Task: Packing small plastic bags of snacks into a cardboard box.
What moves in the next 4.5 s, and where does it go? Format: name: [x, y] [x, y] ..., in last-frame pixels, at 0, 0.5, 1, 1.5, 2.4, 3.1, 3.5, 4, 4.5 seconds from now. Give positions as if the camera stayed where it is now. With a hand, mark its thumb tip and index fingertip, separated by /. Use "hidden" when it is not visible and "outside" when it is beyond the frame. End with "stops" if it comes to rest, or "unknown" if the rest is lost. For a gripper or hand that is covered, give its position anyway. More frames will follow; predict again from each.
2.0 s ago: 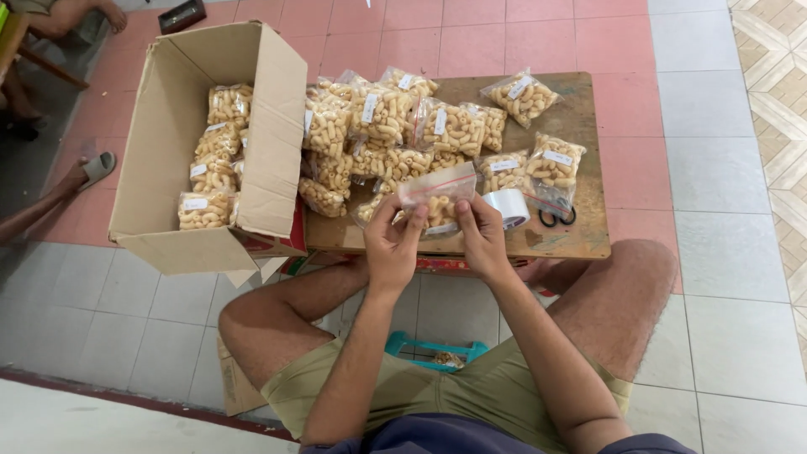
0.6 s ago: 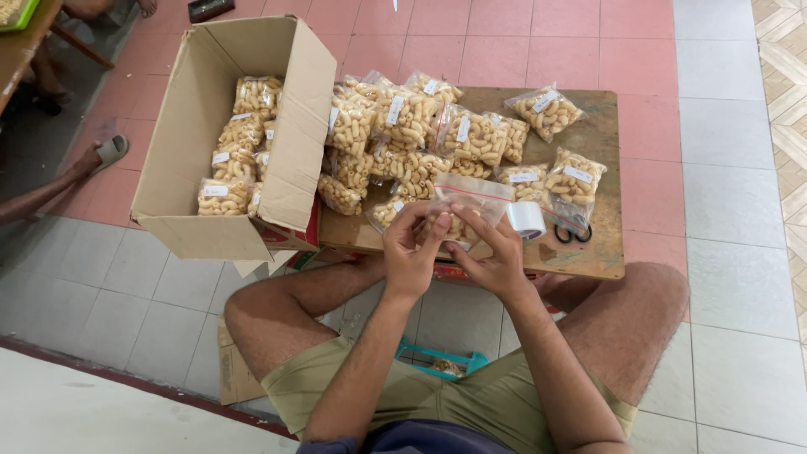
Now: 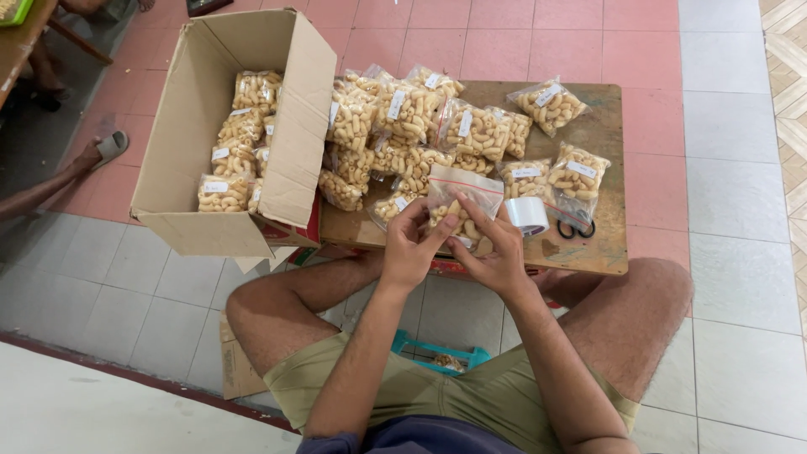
clear zip bag of macaroni snacks: [460, 206] [458, 209] [455, 214] [463, 216] [451, 229] [447, 226] [447, 228] [445, 210] [452, 212]
left hand: [463, 215]/[456, 211] [458, 215]/[456, 210] [457, 219]/[457, 203] [461, 220]/[454, 214] [457, 231]/[447, 221] [452, 233]/[440, 233] [449, 234]/[441, 229] [447, 217]/[425, 195] [436, 207]/[441, 207]
right hand: [445, 235]/[456, 192] [448, 239]/[456, 197] [441, 241]/[445, 202] [463, 216]/[474, 207] [455, 231]/[460, 219] [455, 231]/[462, 220] [456, 232]/[461, 227] [461, 221]/[455, 195] [462, 231]/[452, 219]

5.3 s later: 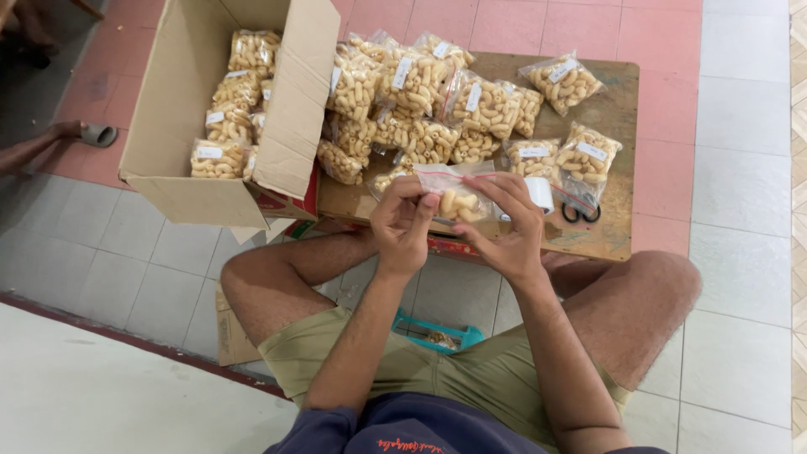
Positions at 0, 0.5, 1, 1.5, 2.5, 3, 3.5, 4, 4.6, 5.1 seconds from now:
clear zip bag of macaroni snacks: [456, 197] [460, 205] [478, 212] [401, 224] [206, 119] [215, 121] stops
clear zip bag of macaroni snacks: [388, 183] [388, 183] [388, 183] [388, 183] [388, 183] [388, 183] [388, 183] [402, 198] [396, 181] [403, 209]
left hand: [432, 193]/[432, 194] [441, 189]/[429, 183] [481, 254]/[464, 179] [393, 243]/[387, 205] [165, 223]/[163, 220] [180, 221]/[174, 218] [195, 231]/[188, 241] [376, 195]/[373, 176] [375, 195]/[361, 168] [392, 225]/[389, 197]
right hand: [445, 227]/[466, 180] [444, 224]/[473, 194] [492, 230]/[503, 194] [411, 233]/[408, 195] [206, 123]/[204, 95] [164, 118]/[144, 108] [443, 194]/[436, 179] [421, 215]/[412, 195] [393, 217]/[416, 172] [406, 215]/[401, 190]

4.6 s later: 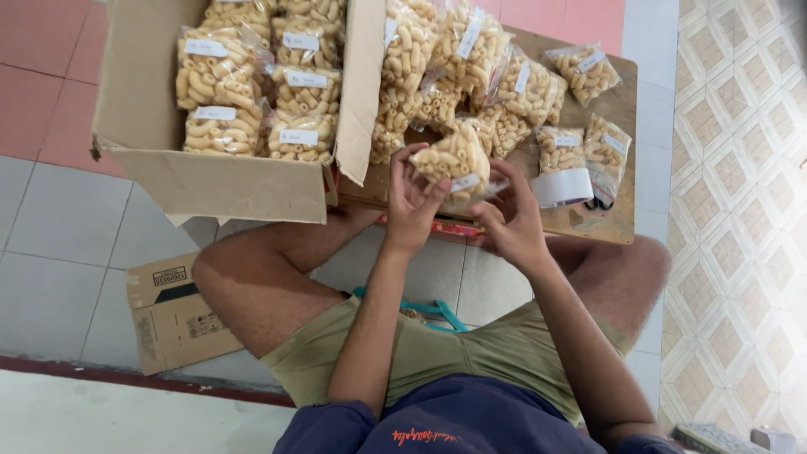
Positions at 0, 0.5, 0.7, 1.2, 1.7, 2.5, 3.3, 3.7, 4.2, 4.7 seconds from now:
clear zip bag of macaroni snacks: [451, 164] [472, 196] [474, 199] [483, 191] [497, 188] [489, 193] [476, 201] [475, 211] [478, 215] [508, 213]
left hand: [449, 181]/[423, 147] [479, 216]/[480, 185] [460, 192]/[462, 188] [463, 191]/[460, 180] [480, 190]/[473, 188] [457, 185]/[457, 187] [451, 186]/[453, 194] [453, 188]/[458, 196] [458, 193]/[422, 169] [511, 247]/[502, 183]
right hand: [469, 206]/[490, 157] [487, 204]/[494, 179] [480, 194]/[526, 140] [489, 188]/[488, 193] [489, 191]/[487, 195] [501, 215]/[593, 173] [439, 265]/[460, 181] [446, 236]/[468, 188] [460, 236]/[481, 194] [493, 234]/[523, 185]

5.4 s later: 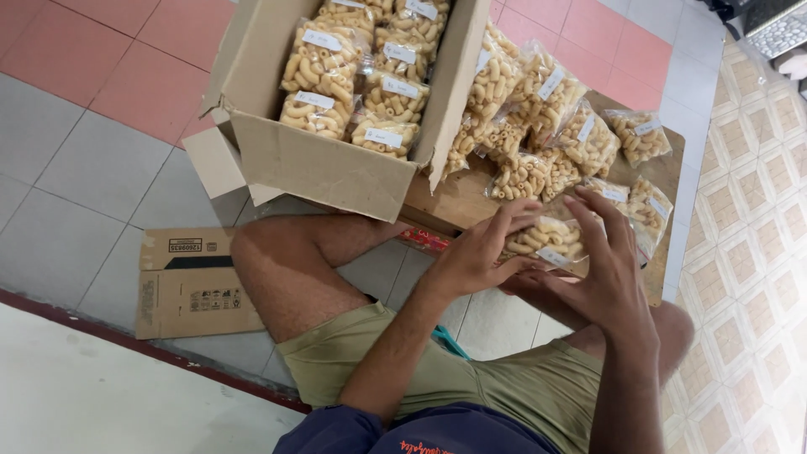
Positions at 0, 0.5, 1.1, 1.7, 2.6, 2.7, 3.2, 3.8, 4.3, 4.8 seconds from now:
clear zip bag of macaroni snacks: [546, 240] [540, 235] [506, 43] [393, 87] [414, 86] stops
clear zip bag of macaroni snacks: [518, 177] [518, 177] [518, 177] [518, 177] [518, 177] [517, 177] [488, 178] [508, 200] [555, 221] [573, 225]
left hand: [540, 261]/[542, 202] [526, 255]/[532, 214] [356, 193]/[336, 179] [349, 182]/[342, 167] [490, 221]/[493, 214] [537, 233]/[545, 225] [531, 213]/[521, 165] [549, 233]/[520, 194] [612, 264]/[613, 194] [650, 213]/[637, 216]
right hand: [532, 266]/[566, 199] [546, 259]/[552, 216] [507, 58]/[533, 26] [395, 82]/[394, 37] [554, 196]/[553, 186] [529, 207]/[525, 196] [506, 236]/[505, 222] [534, 253]/[567, 212] [604, 242]/[607, 237] [651, 239]/[647, 235]

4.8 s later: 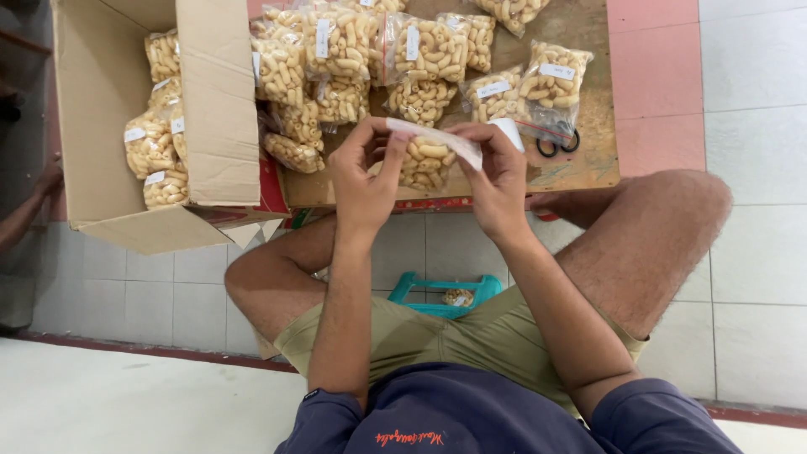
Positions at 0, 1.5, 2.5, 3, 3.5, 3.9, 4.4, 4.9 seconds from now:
clear zip bag of macaroni snacks: [426, 156] [437, 160] [433, 177] [430, 175] [428, 143] [429, 139] [425, 150] [419, 165]
left hand: [403, 131]/[408, 136] [451, 165]/[435, 151] [444, 173]/[417, 164] [441, 162]/[420, 141] [410, 142]/[393, 126] [407, 142]/[396, 130] [401, 147]/[389, 134] [372, 148]/[367, 131]
right hand: [455, 145]/[454, 141] [468, 139]/[462, 123] [474, 143]/[458, 146] [476, 141]/[463, 114] [444, 165]/[430, 144] [437, 165]/[435, 133] [415, 204]/[438, 141] [417, 192]/[428, 167]

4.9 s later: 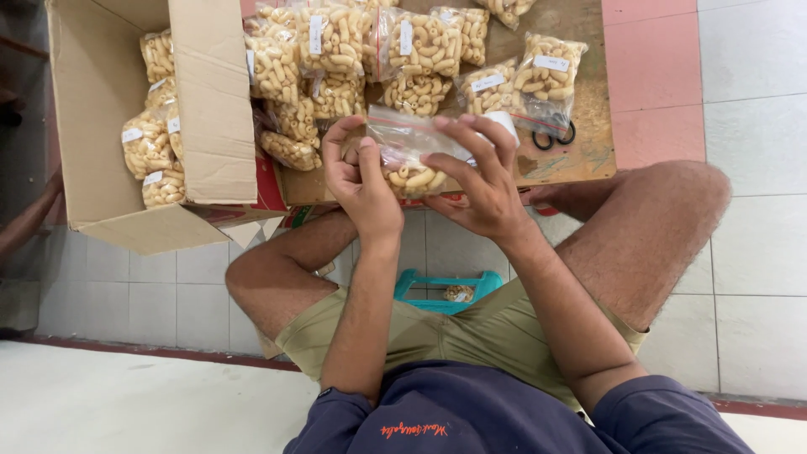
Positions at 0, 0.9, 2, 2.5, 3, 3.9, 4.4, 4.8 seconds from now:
clear zip bag of macaroni snacks: [414, 158] [422, 157] [161, 55] hidden hidden [177, 84] stops
left hand: [365, 140]/[360, 124] [404, 184]/[383, 140] [228, 199]/[174, 192] [226, 197]/[190, 187] [224, 197]/[185, 186] [238, 200]/[188, 187] [212, 212]/[166, 191] [217, 216]/[166, 193]
right hand: [412, 184]/[421, 159] [408, 174]/[446, 133] [162, 84]/[129, 52] unknown

